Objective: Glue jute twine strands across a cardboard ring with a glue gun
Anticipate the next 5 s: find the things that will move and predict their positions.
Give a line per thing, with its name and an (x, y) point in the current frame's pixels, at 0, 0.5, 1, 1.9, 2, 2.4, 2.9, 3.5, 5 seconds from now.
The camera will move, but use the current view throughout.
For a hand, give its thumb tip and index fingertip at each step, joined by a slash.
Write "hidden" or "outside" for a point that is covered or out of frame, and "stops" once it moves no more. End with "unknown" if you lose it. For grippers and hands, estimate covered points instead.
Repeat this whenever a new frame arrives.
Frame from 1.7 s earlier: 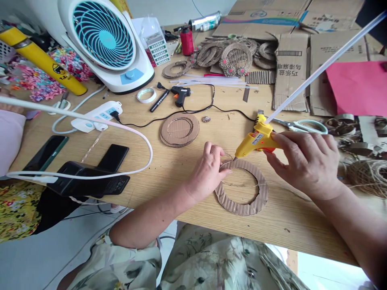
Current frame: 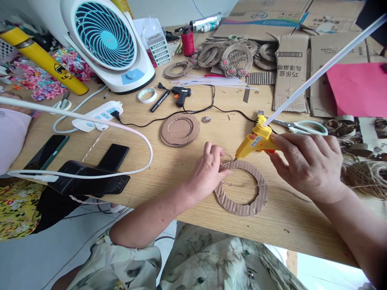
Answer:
right hand: (273, 153)/(272, 134) (272, 152)/(271, 135) (273, 153)/(272, 134) (273, 151)/(274, 137) (273, 151)/(273, 137) (272, 152)/(274, 137) (275, 151)/(276, 135) (276, 152)/(276, 133) (281, 152)/(280, 133)

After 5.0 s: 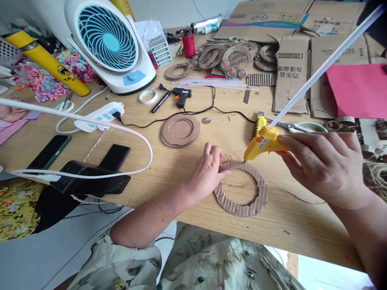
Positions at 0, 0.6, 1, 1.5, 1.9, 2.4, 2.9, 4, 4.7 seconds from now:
yellow hot glue gun: (266, 141) (270, 129) stops
jute twine strand: (255, 188) (255, 187) (245, 191) (239, 178) (240, 175) (239, 173) stops
left hand: (225, 172)/(224, 161) (229, 160)/(229, 153) (237, 170)/(239, 160) (230, 165)/(235, 164) (227, 167)/(229, 169) (227, 168)/(234, 165) (231, 171)/(237, 164) (228, 168)/(235, 167) (226, 167)/(235, 165)
right hand: (281, 153)/(280, 134) (273, 142)/(280, 126) (266, 153)/(270, 140) (254, 168)/(251, 167) stops

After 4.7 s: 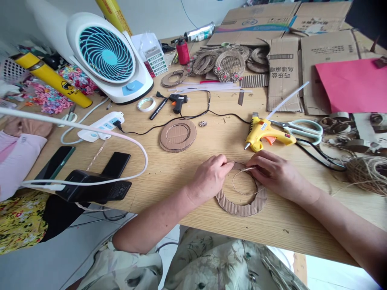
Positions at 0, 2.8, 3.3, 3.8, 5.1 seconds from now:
yellow hot glue gun: (264, 131) (264, 131) (264, 131) (264, 131) (301, 107)
jute twine strand: (239, 172) (237, 177) (237, 177) (290, 144) (287, 187)

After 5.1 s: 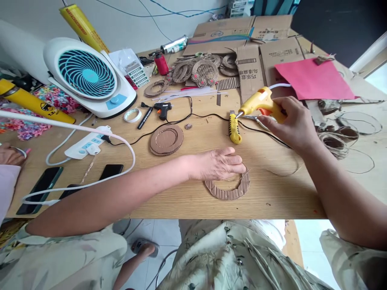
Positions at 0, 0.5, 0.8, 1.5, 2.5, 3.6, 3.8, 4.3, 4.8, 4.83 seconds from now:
yellow hot glue gun: (261, 101) (266, 107) (260, 116) (242, 130) (237, 134) stops
jute twine strand: (272, 172) (232, 150) (242, 165) (237, 163) (239, 166) stops
left hand: (229, 167)/(227, 173) (215, 147)/(218, 151) (217, 157)/(216, 155) (219, 163)/(213, 158) stops
right hand: (257, 119)/(267, 104) (263, 124)/(273, 108) (258, 131)/(266, 114) (247, 143)/(247, 124) (247, 145)/(239, 126) (244, 145)/(241, 128) (244, 144)/(241, 128) (243, 144)/(239, 128) (246, 144)/(242, 127) (246, 144)/(242, 128)

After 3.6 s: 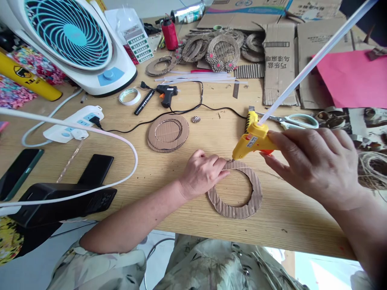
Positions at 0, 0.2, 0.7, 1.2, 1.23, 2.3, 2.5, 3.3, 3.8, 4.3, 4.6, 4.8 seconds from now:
right hand: (266, 155)/(270, 134) (267, 154)/(269, 134) (266, 154)/(268, 134) (270, 154)/(273, 133) (270, 154)/(272, 134) (271, 153)/(272, 132) (272, 153)/(271, 132) (273, 152)/(273, 134) (274, 152)/(274, 136) stops

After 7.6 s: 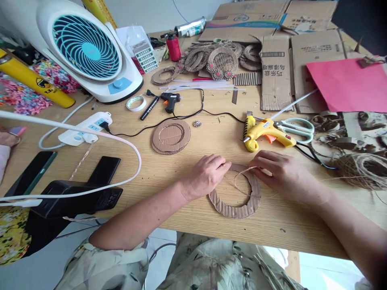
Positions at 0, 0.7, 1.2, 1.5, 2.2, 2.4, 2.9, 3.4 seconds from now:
left hand: (226, 171)/(231, 165) (226, 171)/(235, 165) (226, 170)/(234, 163) (224, 168)/(230, 166) (226, 171)/(237, 164) (226, 170)/(238, 165) (227, 171)/(237, 161) (220, 157)/(226, 148)
right hand: (253, 169)/(251, 170) (254, 173)/(251, 174) (252, 176)/(248, 176) (252, 175)/(248, 176) (252, 175)/(247, 175) (252, 175)/(246, 175) (267, 162)/(257, 154) (260, 143)/(271, 135)

